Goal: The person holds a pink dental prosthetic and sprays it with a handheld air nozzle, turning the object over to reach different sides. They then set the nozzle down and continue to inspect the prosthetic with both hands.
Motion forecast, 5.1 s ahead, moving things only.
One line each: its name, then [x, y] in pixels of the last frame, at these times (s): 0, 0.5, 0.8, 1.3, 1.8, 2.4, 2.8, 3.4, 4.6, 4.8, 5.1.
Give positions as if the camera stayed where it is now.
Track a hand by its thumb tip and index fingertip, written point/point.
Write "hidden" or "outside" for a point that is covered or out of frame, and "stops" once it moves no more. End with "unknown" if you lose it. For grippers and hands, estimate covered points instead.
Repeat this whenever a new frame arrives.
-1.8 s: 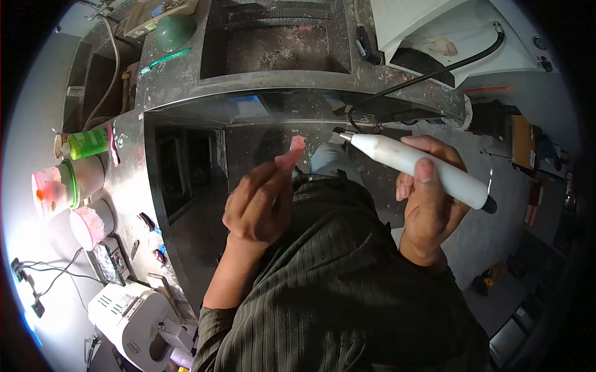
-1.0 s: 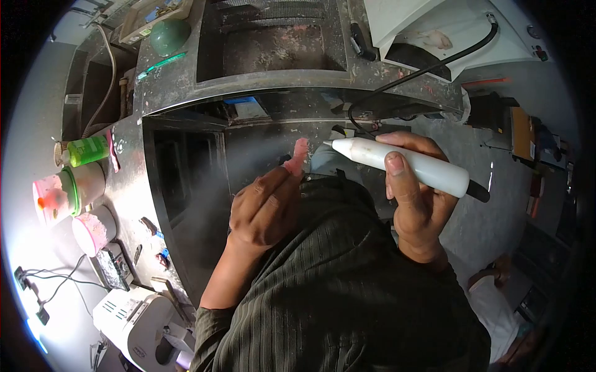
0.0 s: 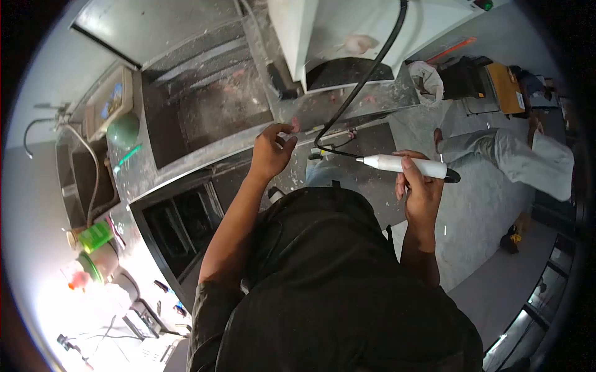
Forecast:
white handheld spray nozzle with black hose: [406, 166] [444, 137] [459, 140] [464, 151] [447, 146] [311, 164] [249, 172] [212, 179] [190, 217] [186, 217] [178, 219]
pink dental prosthetic with wire clasps: [369, 99] [369, 99] [369, 99] [365, 98] [314, 116] [198, 173] [165, 185] [162, 189] [161, 198] stops
left hand: [295, 140]/[291, 129] [299, 123]/[295, 107] [382, 124]/[383, 116] [375, 110]/[370, 103] [360, 131]/[360, 128] [189, 172]/[197, 168] [158, 192]/[157, 182] [160, 195]/[167, 190] [161, 203]/[169, 202] [159, 202]/[169, 200] [157, 202]/[165, 199]
right hand: [404, 159]/[397, 156] [442, 129]/[434, 129] [459, 133]/[452, 132] [469, 144]/[460, 144] [452, 138]/[442, 136] [307, 157]/[303, 156] [242, 168]/[242, 164] [206, 177]/[210, 157] [187, 218]/[179, 205] [187, 220]/[175, 210] [177, 220]/[165, 211]

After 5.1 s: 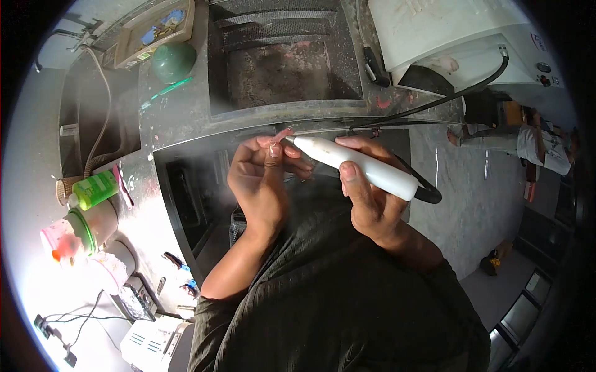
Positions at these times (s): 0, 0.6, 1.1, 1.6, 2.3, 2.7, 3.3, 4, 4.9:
white handheld spray nozzle with black hose: [359, 166] [356, 159] [354, 156] [354, 164] [368, 151] [392, 131] [393, 133] [394, 143] [355, 162]
pink dental prosthetic with wire clasps: [282, 136] [266, 133] [264, 134] [273, 135] [272, 142] [272, 182] [252, 146] [268, 129] [271, 135]
left hand: [277, 141]/[283, 140] [260, 141]/[271, 140] [257, 141]/[266, 138] [255, 148]/[255, 142] [246, 158]/[251, 148] [262, 187]/[257, 192] [243, 143]/[246, 132] [267, 143]/[270, 137] [268, 151]/[267, 145]
right hand: [341, 169]/[346, 151] [342, 160]/[348, 141] [337, 157]/[343, 139] [337, 166]/[346, 146] [352, 153]/[359, 139] [395, 124]/[386, 112] [397, 128]/[386, 114] [393, 138]/[384, 121] [337, 164]/[346, 144]

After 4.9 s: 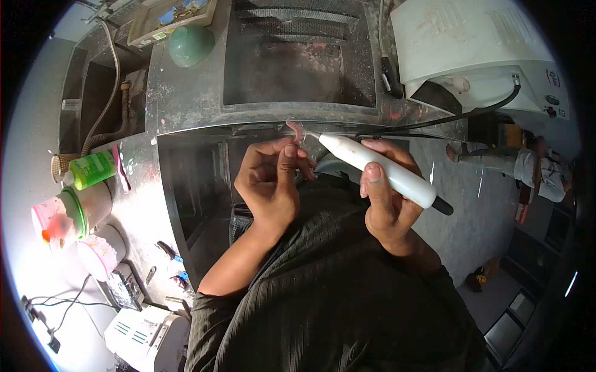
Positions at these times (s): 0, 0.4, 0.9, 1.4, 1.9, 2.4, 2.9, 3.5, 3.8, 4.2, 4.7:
white handheld spray nozzle with black hose: [380, 169] [374, 169] [370, 169] [375, 170] [392, 166] [405, 175] [398, 178] [397, 178] [394, 180] [395, 181] [394, 185]
pink dental prosthetic with wire clasps: [297, 132] [296, 131] [298, 132] [298, 135] [304, 134] [325, 142] [324, 145] [324, 146] [322, 148] [324, 152] [317, 153]
left hand: [293, 148]/[292, 142] [291, 152]/[290, 142] [291, 157]/[291, 146] [294, 159]/[292, 150] [293, 156]/[297, 146] [310, 173]/[315, 153] [307, 170]/[319, 157] [309, 179]/[316, 157] [304, 170]/[317, 160] [307, 173]/[317, 165] [304, 164]/[309, 162]
right hand: [362, 169]/[373, 151] [357, 167]/[365, 150] [351, 169]/[362, 151] [356, 168]/[367, 149] [376, 161]/[382, 146] [384, 165]/[396, 150] [376, 170]/[385, 154] [372, 170]/[381, 155] [369, 172]/[378, 156] [369, 172]/[378, 159] [373, 177]/[383, 161]

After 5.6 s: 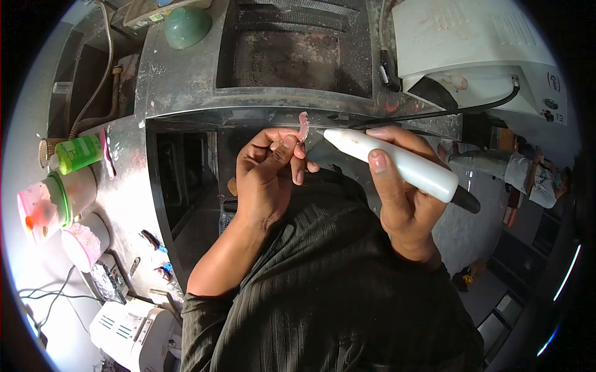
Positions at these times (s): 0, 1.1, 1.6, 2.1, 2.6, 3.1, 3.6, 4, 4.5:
white handheld spray nozzle with black hose: [395, 163] [426, 143] [433, 136] [431, 128] [427, 131] [407, 140] [401, 146] stops
pink dental prosthetic with wire clasps: [304, 126] [302, 119] [301, 108] [313, 112] [297, 101] [311, 100] [311, 106] stops
left hand: [288, 139]/[298, 136] [296, 134]/[299, 129] [304, 120]/[302, 115] [306, 119]/[305, 108] [288, 115]/[295, 112] [296, 115]/[310, 116] [306, 127]/[304, 122] stops
right hand: [371, 156]/[381, 137] [411, 138]/[418, 123] [423, 130]/[426, 117] [419, 123]/[423, 111] [419, 128]/[423, 109] [394, 142]/[401, 121] [385, 148]/[396, 129] [380, 149]/[390, 127] [385, 148]/[396, 130]

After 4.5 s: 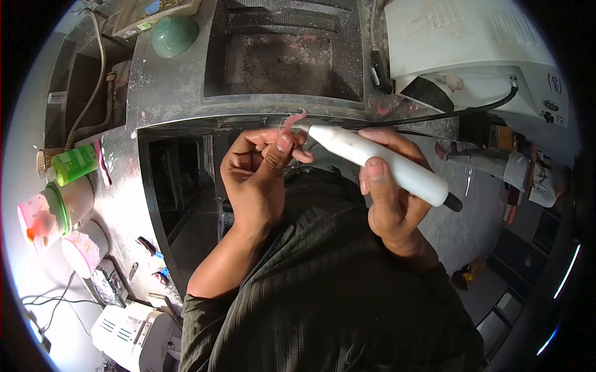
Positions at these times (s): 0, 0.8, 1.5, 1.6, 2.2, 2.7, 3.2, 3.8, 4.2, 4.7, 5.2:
white handheld spray nozzle with black hose: [382, 163] [380, 164] [380, 160] [372, 161] [367, 162] [367, 165] [366, 168] [404, 154] stops
pink dental prosthetic with wire clasps: [292, 121] [284, 119] [279, 117] [279, 116] [282, 118] [284, 121] [287, 124] [274, 140] [273, 147] [272, 139] [258, 129]
left hand: [282, 143]/[283, 134] [265, 132]/[281, 131] [265, 137]/[279, 118] [265, 136]/[278, 116] [266, 138]/[279, 117] [270, 139]/[276, 136] [268, 140]/[278, 137] [276, 137]/[283, 127] [291, 147]/[286, 132] [279, 142]/[280, 135] [272, 135]/[260, 134]
right hand: [363, 165]/[375, 146] [362, 163]/[373, 145] [362, 160]/[375, 141] [353, 161]/[366, 142] [349, 159]/[360, 139] [347, 160]/[359, 139] [345, 166]/[356, 144] [405, 151]/[399, 127] [401, 150]/[399, 130] [402, 150]/[401, 130] [406, 147]/[402, 129]

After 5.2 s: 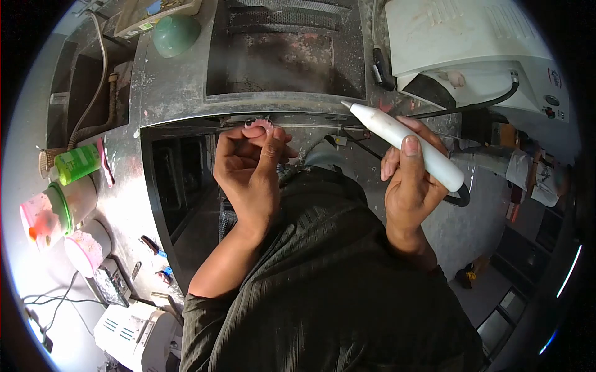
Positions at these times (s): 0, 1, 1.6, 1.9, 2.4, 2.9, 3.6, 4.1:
white handheld spray nozzle with black hose: [409, 145] [376, 170] [374, 163] [369, 161] [377, 156] [407, 140] [400, 144] [402, 151]
pink dental prosthetic with wire clasps: [261, 125] [276, 130] [273, 127] [272, 127] [268, 124] [242, 117] [253, 125] [255, 135]
left hand: [275, 131]/[263, 130] [278, 152]/[263, 163] [274, 149]/[261, 160] [273, 149]/[261, 159] [267, 144]/[253, 148] [248, 116]/[249, 114] [260, 125]/[262, 124] [262, 132]/[263, 131]
right hand: [409, 141]/[404, 123] [356, 174]/[362, 155] [359, 169]/[364, 150] [349, 169]/[357, 146] [365, 156]/[373, 129] [411, 136]/[402, 114] [400, 141]/[395, 122] [402, 144]/[397, 125]

